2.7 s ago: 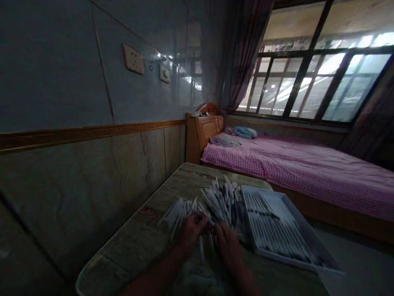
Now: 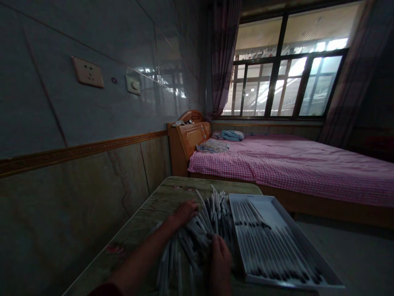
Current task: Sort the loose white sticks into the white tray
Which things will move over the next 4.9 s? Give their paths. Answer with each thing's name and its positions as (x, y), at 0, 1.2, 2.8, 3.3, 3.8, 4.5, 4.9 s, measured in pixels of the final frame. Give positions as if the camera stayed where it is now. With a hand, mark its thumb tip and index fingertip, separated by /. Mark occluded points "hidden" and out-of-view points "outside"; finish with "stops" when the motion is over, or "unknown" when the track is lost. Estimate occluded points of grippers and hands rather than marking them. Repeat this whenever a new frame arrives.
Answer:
white pen-like stick: (209, 229) (184, 241) (190, 235) (226, 220) (252, 209) hidden hidden
left hand: (196, 213)/(197, 214) (163, 226)/(162, 224) (157, 225)/(164, 219) (164, 230)/(167, 226) (168, 231)/(170, 227) (174, 236)/(176, 232) (182, 241)/(183, 246)
right hand: (214, 233)/(208, 240) (192, 252)/(190, 248) (194, 247)/(192, 259) unknown

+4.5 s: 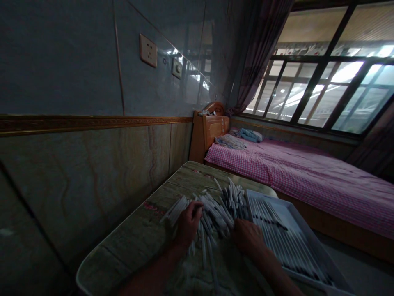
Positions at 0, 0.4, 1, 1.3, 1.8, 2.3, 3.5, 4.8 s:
white pen-like stick: hidden (203, 208) (185, 200) (186, 200) (185, 198) (186, 198) (203, 208) (205, 212)
left hand: (203, 209)/(204, 207) (210, 214)/(210, 219) (193, 200)/(194, 206) (196, 201)/(194, 203) (195, 201)/(195, 204) (197, 200)/(196, 205) (204, 203)/(203, 207) (210, 210)/(206, 210)
right hand: (237, 229)/(236, 232) (214, 222)/(213, 226) (223, 221)/(221, 221) (222, 217)/(222, 221) (219, 227)/(218, 228) (222, 229)/(220, 229) (218, 216)/(212, 215) (225, 231)/(224, 235)

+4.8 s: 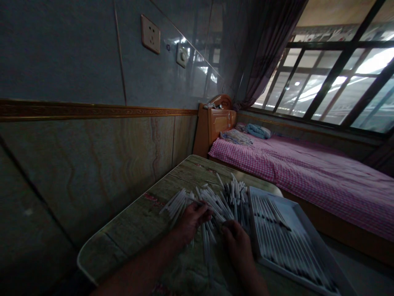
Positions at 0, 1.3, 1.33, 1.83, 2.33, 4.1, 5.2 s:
white pen-like stick: (204, 206) (208, 213) (208, 213) (210, 214) (211, 216) (222, 216) (216, 213)
left hand: (210, 205)/(206, 204) (216, 214)/(212, 214) (216, 215)/(212, 214) (218, 217)/(213, 216) (220, 218)/(215, 218) (205, 204)/(209, 201) (201, 190)/(200, 189)
right hand: (224, 227)/(223, 230) (223, 222)/(222, 224) (224, 221)/(222, 225) (224, 226)/(220, 229) (225, 230)/(222, 230) (227, 220)/(226, 235) (223, 223)/(218, 219)

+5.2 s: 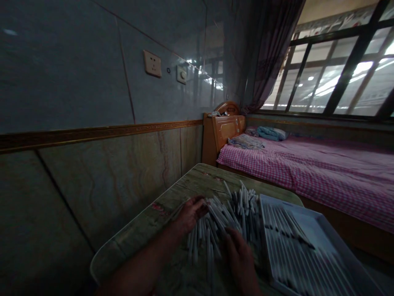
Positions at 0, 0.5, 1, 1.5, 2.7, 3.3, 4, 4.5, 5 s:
white pen-like stick: (220, 224) (216, 227) (214, 227) (214, 232) (312, 225) hidden hidden hidden hidden
white pen-like stick: hidden hidden hidden hidden hidden hidden (202, 215) (190, 204) (192, 205)
left hand: (204, 200)/(203, 198) (198, 205)/(195, 204) (202, 208)/(199, 207) (204, 210)/(202, 209) (198, 208)/(203, 207) (204, 216)/(209, 215) (208, 216)/(209, 222) (200, 208)/(202, 215) (202, 209)/(203, 215)
right hand: (226, 235)/(223, 231) (223, 240)/(221, 234) (222, 243)/(219, 235) (222, 242)/(222, 253) (314, 230)/(311, 230) (234, 237)/(235, 236) (221, 239)/(220, 234) (231, 242)/(228, 241) (232, 242)/(232, 242)

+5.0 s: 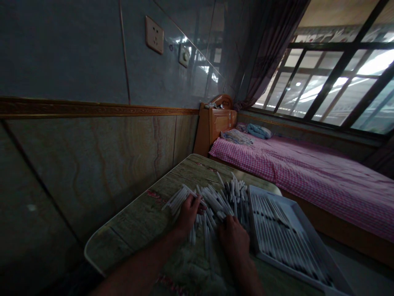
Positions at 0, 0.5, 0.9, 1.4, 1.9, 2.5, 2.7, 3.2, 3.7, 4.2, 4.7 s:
white pen-like stick: (191, 192) (190, 192) (191, 192) (190, 192) (184, 193) (185, 191) (189, 191) (205, 206) stops
left hand: (202, 196)/(201, 202) (202, 195)/(201, 201) (202, 195)/(201, 201) (201, 193)/(200, 200) (194, 190)/(194, 195) (196, 190)/(195, 196) (199, 192)/(197, 197) (209, 202)/(208, 206) (208, 200)/(206, 202) (208, 200)/(205, 202) (210, 203)/(206, 203)
right hand: (226, 225)/(225, 225) (223, 223)/(224, 224) (226, 221)/(225, 223) (228, 223)/(226, 225) (227, 221)/(225, 224) (228, 222)/(226, 225) (230, 222)/(227, 224) (222, 223)/(220, 226) (221, 219)/(216, 218) (220, 223)/(216, 225) (222, 218)/(219, 215)

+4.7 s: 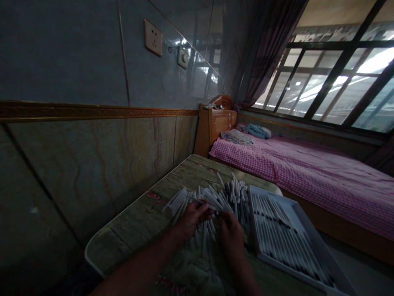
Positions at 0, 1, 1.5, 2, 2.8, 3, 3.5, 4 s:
left hand: (210, 204)/(206, 203) (211, 207)/(208, 206) (212, 207)/(207, 207) (213, 209)/(210, 209) (215, 210)/(211, 212) (216, 211)/(212, 212) stops
right hand: (222, 219)/(219, 215) (222, 217)/(223, 216) (221, 216)/(222, 216) (221, 218)/(221, 213) (222, 219)/(218, 224) stops

